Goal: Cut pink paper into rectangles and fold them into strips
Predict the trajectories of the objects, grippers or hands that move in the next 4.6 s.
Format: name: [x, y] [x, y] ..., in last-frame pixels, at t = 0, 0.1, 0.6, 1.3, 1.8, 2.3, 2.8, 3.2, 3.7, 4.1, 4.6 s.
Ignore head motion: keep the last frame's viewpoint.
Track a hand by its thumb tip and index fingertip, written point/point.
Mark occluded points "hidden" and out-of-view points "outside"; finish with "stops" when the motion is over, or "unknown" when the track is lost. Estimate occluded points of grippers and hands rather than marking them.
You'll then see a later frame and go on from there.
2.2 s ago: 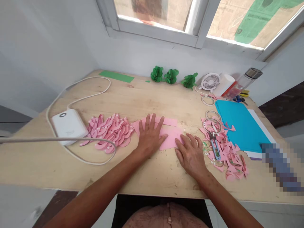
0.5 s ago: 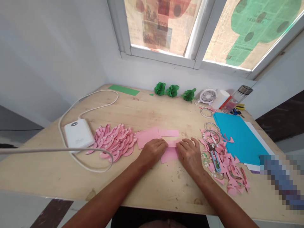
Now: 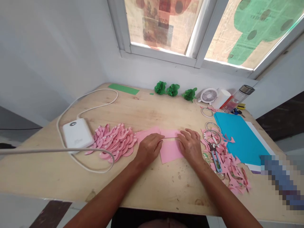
folded pink paper strip: [170, 137] [172, 139] [175, 152] [173, 156] [175, 154] [173, 153] stops
left hand: [162, 142]/[165, 140] [165, 146]/[168, 144] [167, 166]/[170, 161] [164, 157]/[166, 160] [165, 169]/[172, 165] [171, 177]/[176, 164] [173, 177]/[175, 159] stops
right hand: [179, 140]/[177, 137] [181, 146]/[178, 140] [181, 164]/[179, 155] [182, 160]/[179, 160] [183, 156]/[181, 157] [182, 155]/[181, 156] [183, 154]/[181, 149] stops

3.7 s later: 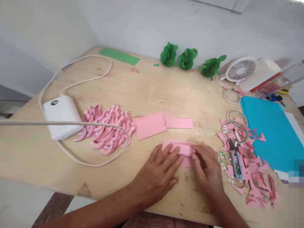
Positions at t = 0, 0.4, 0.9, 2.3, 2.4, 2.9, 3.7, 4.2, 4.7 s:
right hand: [194, 156]/[191, 149] [194, 155]/[191, 149] [194, 155]/[191, 149] [194, 156]/[190, 150] [194, 156]/[189, 150] [195, 155]/[189, 150] [194, 155]/[189, 150] [194, 159]/[189, 150] [188, 163]/[182, 155]

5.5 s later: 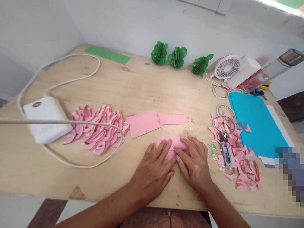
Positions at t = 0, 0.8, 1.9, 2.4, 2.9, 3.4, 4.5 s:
left hand: [173, 171]/[176, 157] [174, 171]/[177, 156] [173, 171]/[176, 154] [174, 172]/[174, 151] [173, 172]/[174, 152] [173, 172]/[174, 152] [157, 166]/[161, 152]
right hand: [180, 157]/[175, 149] [179, 156]/[175, 149] [177, 159]/[175, 150] [178, 160]/[175, 151] [190, 162]/[187, 153] [180, 164]/[177, 152] [180, 164]/[177, 153]

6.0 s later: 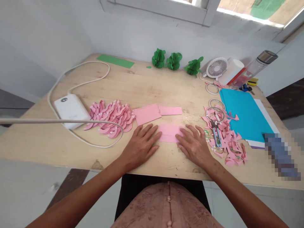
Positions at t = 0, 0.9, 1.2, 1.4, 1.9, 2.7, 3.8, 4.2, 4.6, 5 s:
folded pink paper strip: [170, 130] [170, 130] [171, 130] [171, 130] [169, 130] [172, 132] [173, 119] [176, 117] stops
left hand: [156, 144]/[161, 135] [156, 132]/[159, 118] [170, 152]/[175, 140] [168, 154]/[171, 140] [159, 152]/[163, 139] [157, 150]/[161, 140] [163, 124]/[164, 127] [166, 124]/[167, 125] [165, 143]/[166, 142] [164, 141]/[164, 143]
right hand: [180, 144]/[177, 137] [180, 142]/[177, 138] [181, 143]/[177, 138] [181, 143]/[176, 138] [176, 144]/[172, 136] [190, 148]/[187, 140] [180, 142]/[178, 137] [181, 142]/[178, 141] [181, 142]/[178, 143] [178, 143]/[177, 141]

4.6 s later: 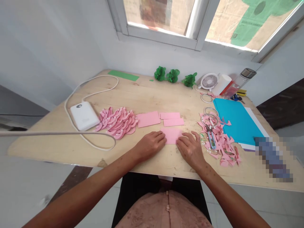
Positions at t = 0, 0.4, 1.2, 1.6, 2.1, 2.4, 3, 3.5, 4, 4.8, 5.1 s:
pink paper rectangle: [171, 136] [170, 137] [170, 138] [170, 145] [164, 155] [161, 152] [159, 147] [158, 144] [157, 143] [159, 144] [160, 143]
left hand: [165, 144]/[166, 143] [163, 142]/[163, 144] [162, 141]/[161, 144] [161, 151]/[166, 145] [156, 155]/[160, 155] [153, 162]/[160, 154] [165, 175]/[168, 161] [168, 176]/[168, 159] stops
right hand: [179, 143]/[176, 144] [176, 144]/[175, 142] [175, 143]/[174, 142] [177, 147]/[175, 148] [176, 158]/[175, 161] [175, 152]/[173, 156] [175, 151]/[172, 153] [175, 151]/[173, 147] [175, 150]/[173, 148] [176, 151]/[174, 147] [177, 151]/[175, 147]

